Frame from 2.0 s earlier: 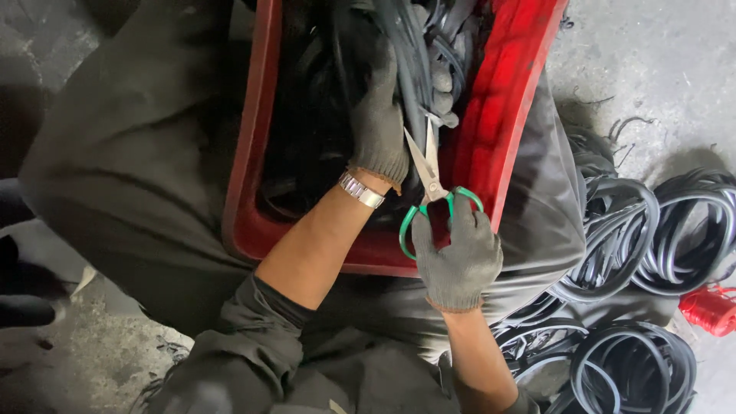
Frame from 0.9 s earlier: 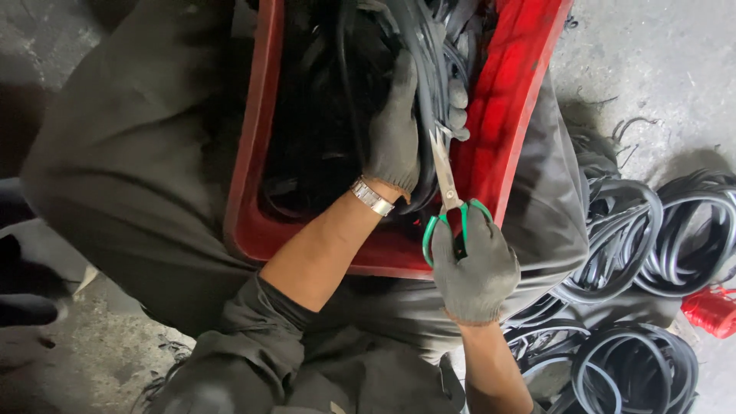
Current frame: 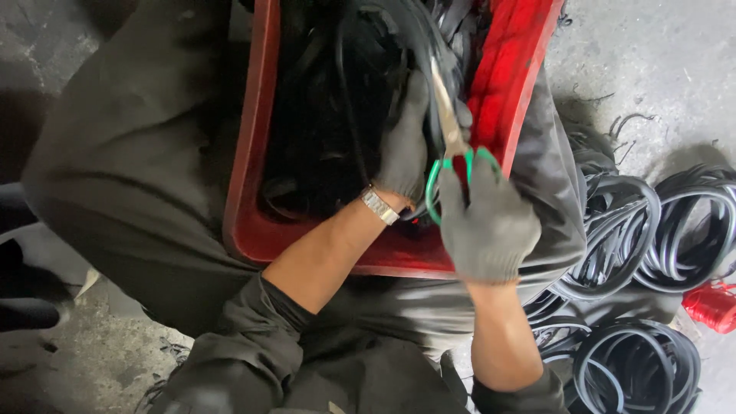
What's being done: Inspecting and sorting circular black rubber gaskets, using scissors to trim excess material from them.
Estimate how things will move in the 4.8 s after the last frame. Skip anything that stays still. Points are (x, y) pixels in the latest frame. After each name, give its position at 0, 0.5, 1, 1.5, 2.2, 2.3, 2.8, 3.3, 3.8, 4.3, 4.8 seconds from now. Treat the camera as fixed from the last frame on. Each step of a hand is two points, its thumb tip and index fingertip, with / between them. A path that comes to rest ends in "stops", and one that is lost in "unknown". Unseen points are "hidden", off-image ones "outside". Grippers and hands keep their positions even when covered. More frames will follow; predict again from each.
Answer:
green-handled scissors: (453, 139) (456, 153) (447, 201) (432, 190) (432, 178) (431, 178) (432, 170) (467, 130) (538, 192) (622, 202) (447, 208)
black rubber gasket ring: (412, 98) (409, 102) (399, 65) (401, 51) (395, 61) (395, 61) (396, 62) (409, 81) (409, 88) stops
left hand: (415, 79)/(447, 94) (383, 58)/(415, 49) (367, 7)/(426, 21) outside/(417, 10) outside/(409, 7) outside/(411, 7) (374, 4)/(410, 15) (404, 34)/(438, 51) (401, 46)/(439, 26) (398, 45)/(437, 65) (397, 39)/(428, 45)
right hand: (447, 164)/(478, 149) (454, 187)/(462, 169) (445, 228)/(456, 203) (420, 214)/(446, 198) (419, 199)/(450, 183) (419, 199)/(448, 186) (419, 193)/(448, 182) (466, 159)/(465, 152) (517, 217)/(528, 210) (600, 214)/(604, 229) (442, 234)/(464, 220)

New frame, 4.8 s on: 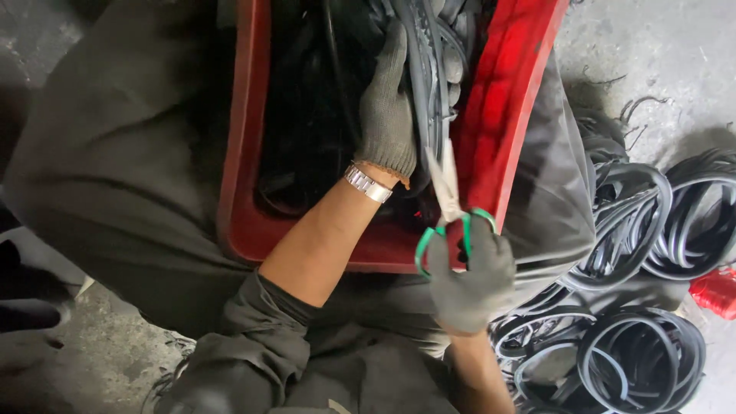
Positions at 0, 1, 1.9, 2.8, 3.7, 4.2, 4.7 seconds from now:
green-handled scissors: (450, 207) (444, 181) (446, 195) (477, 191) (449, 193) (445, 182) (442, 155)
left hand: (399, 26)/(432, 32) (393, 26)/(433, 55) (396, 37)/(435, 61) (406, 41)/(435, 59) (406, 45)/(440, 76) (404, 45)/(441, 75) (413, 60)/(444, 67)
right hand: (443, 235)/(467, 220) (431, 204)/(462, 194) (434, 223)/(464, 204) (471, 219)/(489, 197) (434, 216)/(467, 204) (433, 205)/(464, 196) (439, 186)/(468, 173)

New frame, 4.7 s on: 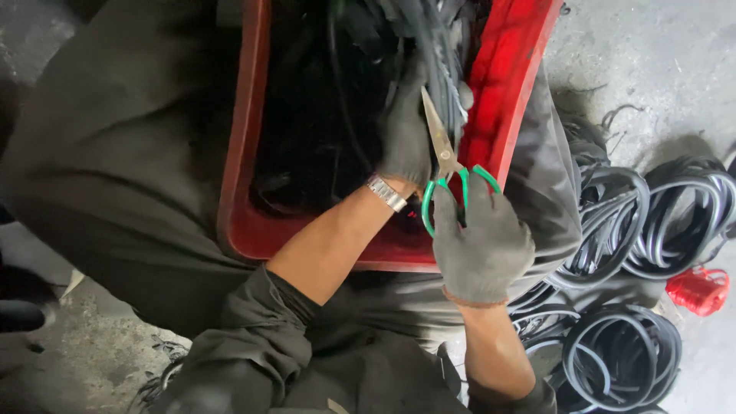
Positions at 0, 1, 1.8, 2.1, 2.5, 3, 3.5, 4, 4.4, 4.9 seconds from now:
green-handled scissors: (446, 158) (444, 190) (474, 195) (447, 217) (446, 208) (446, 200) (444, 189) (441, 176) (440, 167) (477, 116)
black rubber gasket ring: (414, 80) (411, 92) (410, 100) (404, 97) (405, 98) (405, 97) (405, 98) (404, 95) (401, 93) (418, 113)
left hand: (419, 63)/(448, 70) (398, 52)/(451, 41) (400, 53)/(434, 64) (381, 49)/(447, 70) (384, 52)/(447, 47) (394, 52)/(443, 67) (390, 59)/(433, 68) (389, 62)/(423, 76) (386, 59)/(434, 76) (432, 91)/(467, 92)
right hand: (443, 188)/(471, 176) (428, 217)/(462, 198) (468, 223)/(484, 202) (439, 245)/(465, 223) (435, 234)/(465, 219) (434, 226)/(467, 215) (432, 217)/(467, 203) (432, 206)/(468, 193) (435, 197)/(469, 183) (477, 140)/(494, 139)

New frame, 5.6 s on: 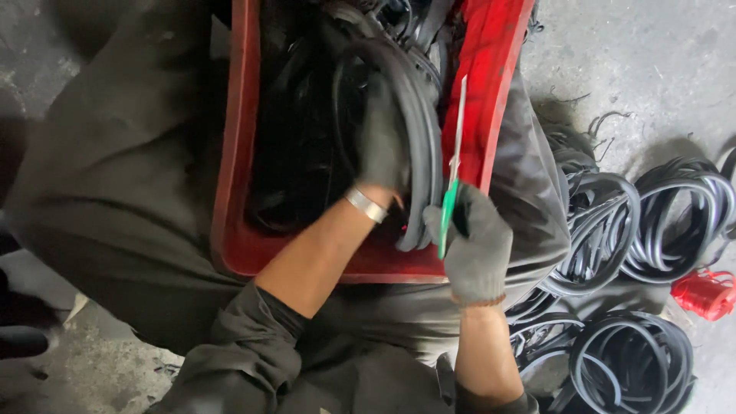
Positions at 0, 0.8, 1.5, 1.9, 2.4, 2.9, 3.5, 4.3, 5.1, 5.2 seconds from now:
green-handled scissors: (454, 167) (413, 188) (424, 192) (442, 173) (454, 166) (400, 194) (386, 177) (382, 170) (378, 174) (376, 174)
black rubber gasket ring: (403, 136) (377, 72) (381, 93) (394, 96) (397, 105) (349, 73) (346, 33) (345, 29) (342, 41) (341, 42)
left hand: (380, 85)/(416, 83) (351, 25)/(401, 41) (369, 65)/(384, 47) (396, 106)/(404, 87) (395, 108)/(407, 92) (315, 16)/(343, 17) outside outside outside outside
right hand: (433, 210)/(449, 185) (403, 219)/(431, 194) (425, 222)/(442, 197) (436, 208)/(465, 181) (450, 202)/(465, 181) (405, 223)/(415, 198) (390, 209)/(399, 181) (382, 203)/(396, 175) (379, 206)/(390, 180) (380, 206)/(388, 180)

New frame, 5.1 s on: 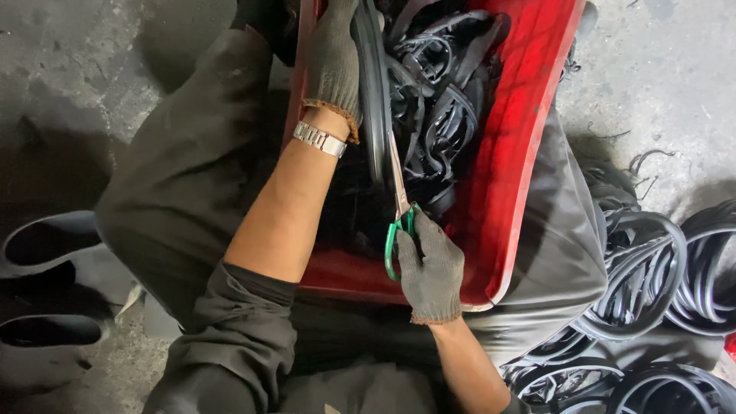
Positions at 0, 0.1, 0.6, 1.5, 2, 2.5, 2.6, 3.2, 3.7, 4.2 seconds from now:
green-handled scissors: (401, 201) (399, 201) (398, 199) (406, 218) (405, 215) (407, 203) (405, 200) (439, 158) (487, 199) (455, 214)
black rubber gasket ring: (371, 83) (371, 84) (371, 87) (383, 103) (377, 103) (378, 106) (376, 107) (400, 125) (420, 137) (434, 91)
left hand: outside/(370, 18) outside/(368, 18) (350, 0)/(370, 24) (358, 44)/(367, 28) (354, 47)/(369, 33) (356, 53)/(378, 36) (356, 53)/(378, 46) (400, 106)/(414, 110) (416, 88)/(417, 66) (434, 79)/(436, 70)
right hand: (402, 231)/(413, 206) (403, 231)/(411, 206) (406, 228)/(409, 204) (410, 247)/(422, 223) (407, 245)/(416, 221) (407, 234)/(415, 214) (408, 232)/(415, 212) (440, 190)/(446, 179) (487, 224)/(471, 216) (449, 240)/(448, 226)

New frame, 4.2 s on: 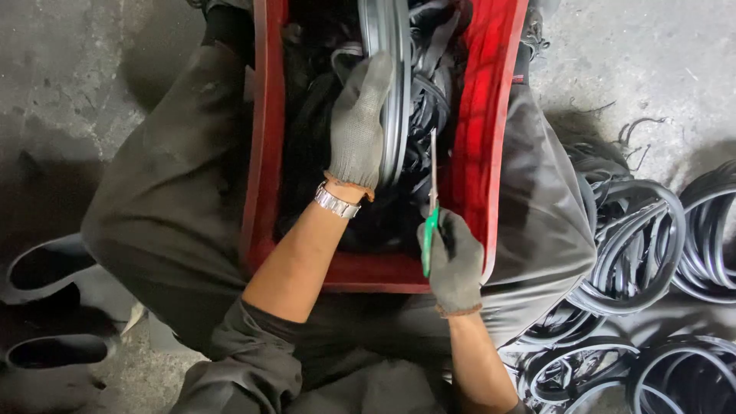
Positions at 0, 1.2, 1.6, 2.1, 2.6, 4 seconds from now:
green-handled scissors: (434, 200) (432, 194) (433, 193) (409, 212) (422, 183) (411, 220)
black rubber gasket ring: (389, 80) (361, 142) (392, 89) (391, 102) (396, 117) (376, 108)
left hand: (381, 68)/(391, 61) (344, 60)/(380, 74) (388, 112)/(408, 107) (374, 97)/(395, 102) (397, 158)/(403, 146) (364, 90)/(385, 92)
right hand: (430, 226)/(429, 212) (435, 220)/(426, 206) (433, 218)/(430, 206) (409, 240)/(421, 218) (423, 211)/(429, 199) (415, 246)/(421, 226)

